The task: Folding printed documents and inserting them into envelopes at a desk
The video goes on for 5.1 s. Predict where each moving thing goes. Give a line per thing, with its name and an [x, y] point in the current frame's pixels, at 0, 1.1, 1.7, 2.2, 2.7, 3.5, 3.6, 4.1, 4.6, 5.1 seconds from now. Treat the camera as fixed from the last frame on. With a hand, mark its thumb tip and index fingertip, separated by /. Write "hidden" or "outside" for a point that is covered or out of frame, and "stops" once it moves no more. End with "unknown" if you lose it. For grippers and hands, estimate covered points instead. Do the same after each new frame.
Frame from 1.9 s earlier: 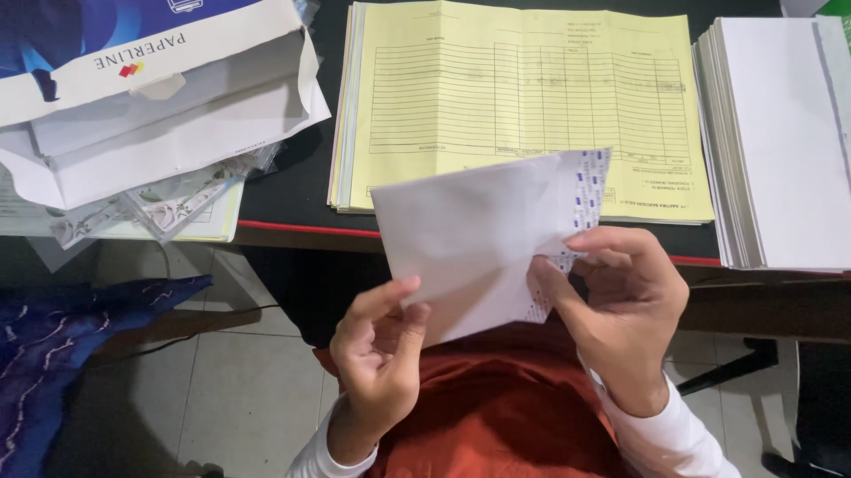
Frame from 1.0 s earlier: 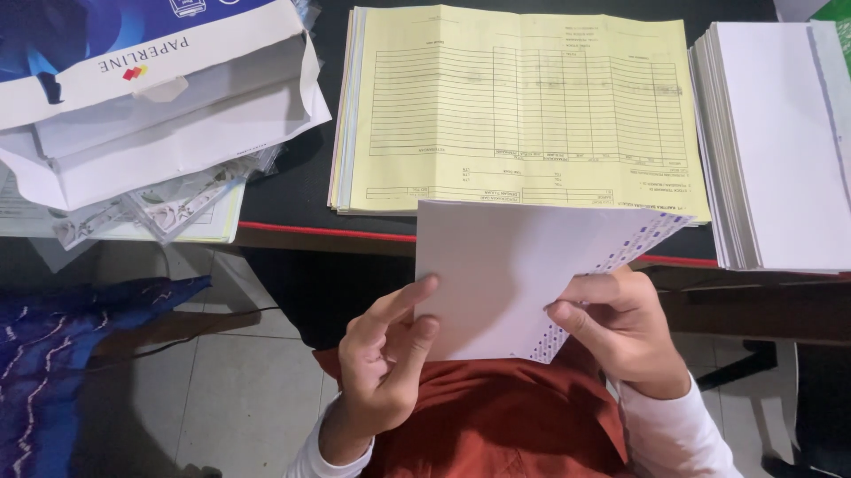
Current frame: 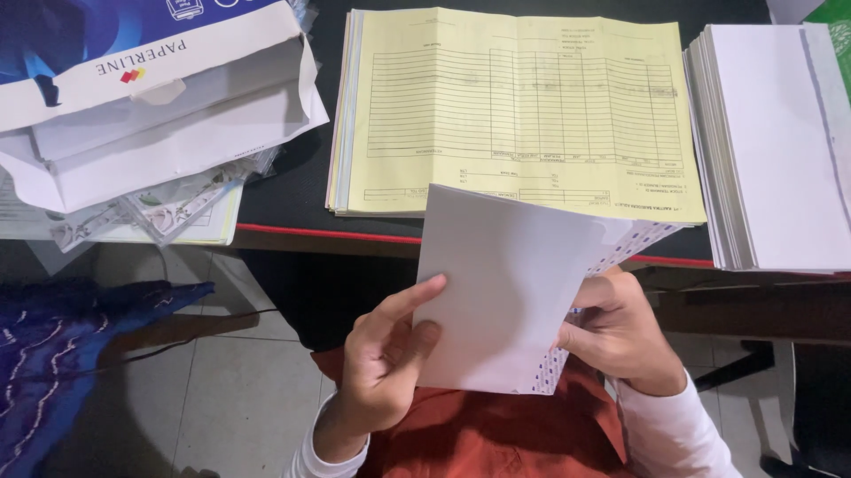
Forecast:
white envelope with patterned flap: [516, 292] [504, 282] [473, 266] [652, 156] [830, 147] [833, 144] [832, 141] [832, 137] [805, 130] [793, 131]
pale green grid form: hidden hidden [586, 260] outside outside outside outside outside [815, 329] [777, 278]
left hand: [434, 326]/[442, 282] [415, 302]/[406, 265] [389, 291]/[390, 267] [611, 194]/[562, 82] [813, 203]/[758, 92] outside/[848, 100] outside [833, 267]/[816, 114] [828, 271]/[822, 127] [715, 292]/[708, 218]
right hand: [538, 337]/[533, 327] [550, 309]/[553, 317] [597, 279]/[588, 266] outside outside outside outside outside [839, 347]/[843, 305] [773, 292]/[767, 280]

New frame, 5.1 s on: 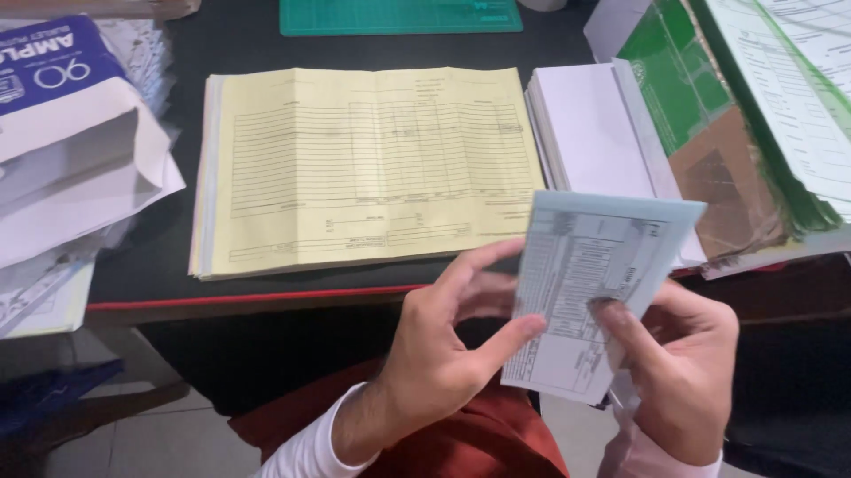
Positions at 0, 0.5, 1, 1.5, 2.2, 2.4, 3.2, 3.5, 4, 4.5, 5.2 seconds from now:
pale green grid form: [592, 292] [426, 319] [395, 326] [439, 376] [509, 300] [484, 304] [447, 320] [449, 316] [385, 157] [376, 174] [392, 181]
left hand: [533, 315]/[521, 247] [392, 361]/[370, 328] [254, 358]/[287, 325] [311, 407]/[346, 357] [386, 403]/[379, 353] [426, 389]/[422, 337] [344, 411]/[382, 400] [264, 458]/[322, 375] [191, 220]/[186, 164] [256, 203]/[225, 164] [448, 91]/[433, 51]
right hand: [599, 303]/[599, 291] [454, 329]/[471, 308] [525, 296]/[528, 317] [547, 305]/[559, 322] [587, 287]/[592, 289] [565, 292]/[565, 289] [592, 280]/[608, 280] [606, 276]/[599, 274] [590, 122]/[570, 82] [533, 142]/[534, 114] [463, 272]/[450, 210]

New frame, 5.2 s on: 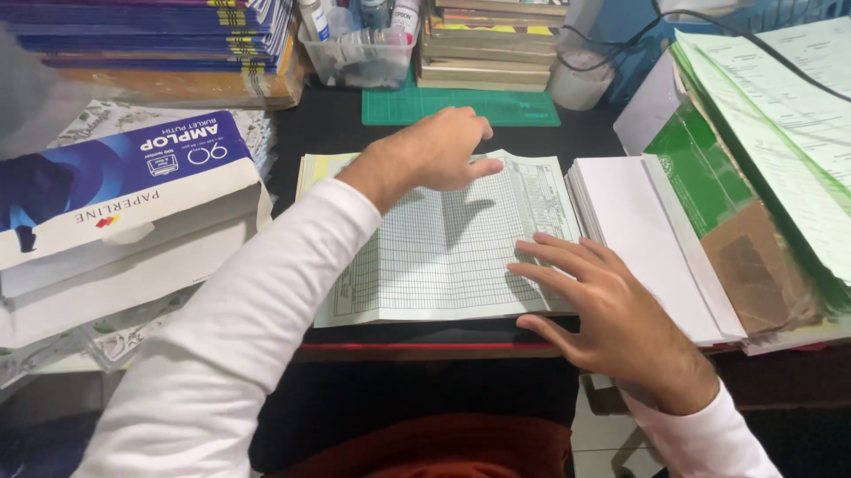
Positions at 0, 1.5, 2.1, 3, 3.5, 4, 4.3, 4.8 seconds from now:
left hand: [501, 170]/[486, 138] [507, 181]/[492, 147] [403, 196]/[405, 156] [487, 311]/[494, 239] [427, 301]/[435, 217] [371, 313]/[384, 172] [369, 314]/[384, 168] [399, 256]/[367, 191]
right hand: [518, 323]/[509, 268] [508, 320]/[505, 276] [510, 320]/[505, 276] [506, 321]/[504, 282] [511, 304]/[504, 286] [511, 296]/[501, 250] [487, 314]/[478, 266] [464, 319]/[466, 275]

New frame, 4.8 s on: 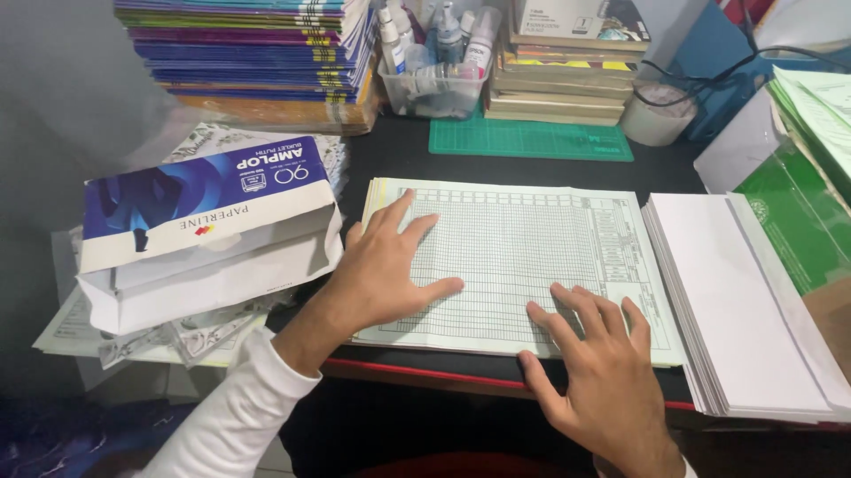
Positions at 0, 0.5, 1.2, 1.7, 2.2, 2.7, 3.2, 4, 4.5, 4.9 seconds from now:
white envelope with patterned flap: hidden hidden hidden hidden hidden [239, 260] [171, 325] [484, 432] [456, 414] [472, 426]
left hand: [459, 287]/[432, 220] [451, 271]/[445, 217] [507, 286]/[496, 219] [485, 263]/[469, 235] [256, 280]/[243, 242] [206, 266]/[226, 286] [204, 367]/[192, 368] [445, 450]/[424, 422] [400, 425]/[394, 399] [402, 445]/[406, 438]
right hand: [523, 359]/[528, 313] [523, 353]/[529, 306] [527, 357]/[551, 310] [513, 341]/[547, 311] [528, 334]/[548, 283] [538, 330]/[551, 291] [550, 364]/[541, 323] [505, 412]/[500, 380] [506, 420]/[514, 393] [512, 441]/[509, 424]

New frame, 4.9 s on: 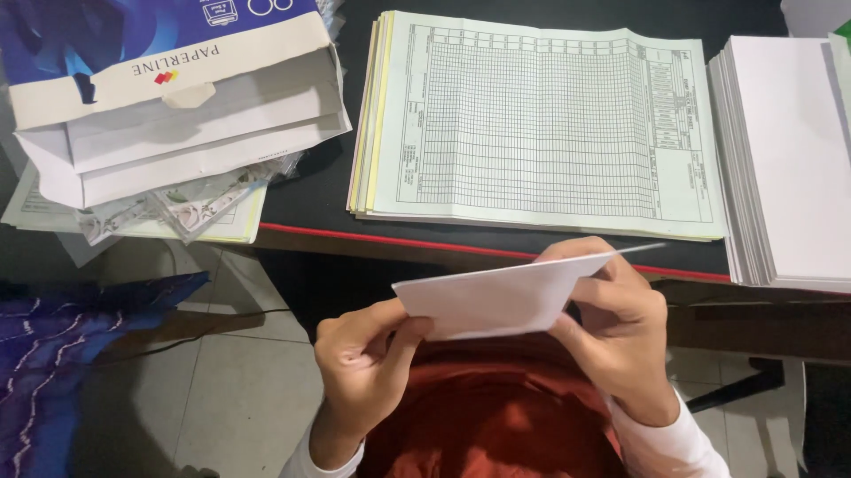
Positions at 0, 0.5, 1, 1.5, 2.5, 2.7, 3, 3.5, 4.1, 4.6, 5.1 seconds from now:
white envelope with patterned flap: [499, 297] [478, 281] [611, 184] [831, 170] [843, 157] outside [849, 154] [820, 153] [808, 163] stops
white printed form: hidden [564, 275] outside outside outside [816, 324] [819, 316] [786, 319] [690, 268] [577, 295] [574, 297]
left hand: [424, 316]/[427, 309] [429, 307]/[410, 341] [556, 174]/[510, 101] [849, 157]/[768, 58] [831, 294]/[815, 124] [842, 292]/[800, 137] outside/[791, 140] [849, 283]/[792, 139] [626, 298]/[617, 245] [532, 340]/[511, 319] [530, 358]/[501, 337]
right hand: [543, 311]/[538, 295] [574, 287]/[576, 316] outside outside outside outside outside outside/[846, 322] [716, 293]/[710, 300] [593, 304]/[599, 306] [575, 328]/[576, 320]

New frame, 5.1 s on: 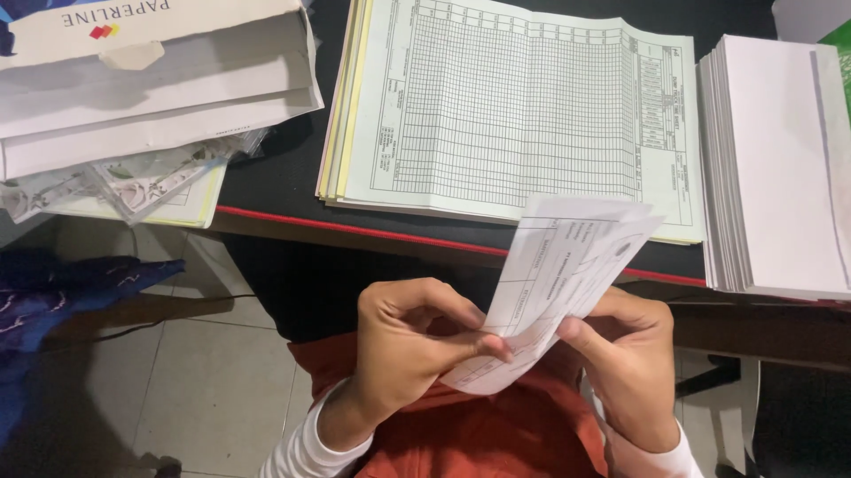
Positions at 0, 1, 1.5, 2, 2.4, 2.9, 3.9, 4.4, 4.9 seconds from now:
white printed form: [556, 289] [542, 304] [541, 304] [529, 306] [543, 302] [580, 174] [532, 99] [525, 112] [532, 121]
left hand: [509, 352]/[480, 329] [446, 323]/[471, 292] [405, 324]/[438, 272] [408, 340]/[450, 312] [412, 387]/[424, 257] [350, 182]/[327, 136] [469, 249]/[489, 93] [423, 226]/[459, 157] [507, 126]/[518, 34]
right hand: [555, 321]/[556, 313] [628, 286]/[624, 277] [711, 279]/[716, 285] [711, 308]/[698, 278] [701, 301]/[714, 272] outside [616, 255]/[614, 154] [620, 254]/[607, 173] [603, 246]/[599, 190]

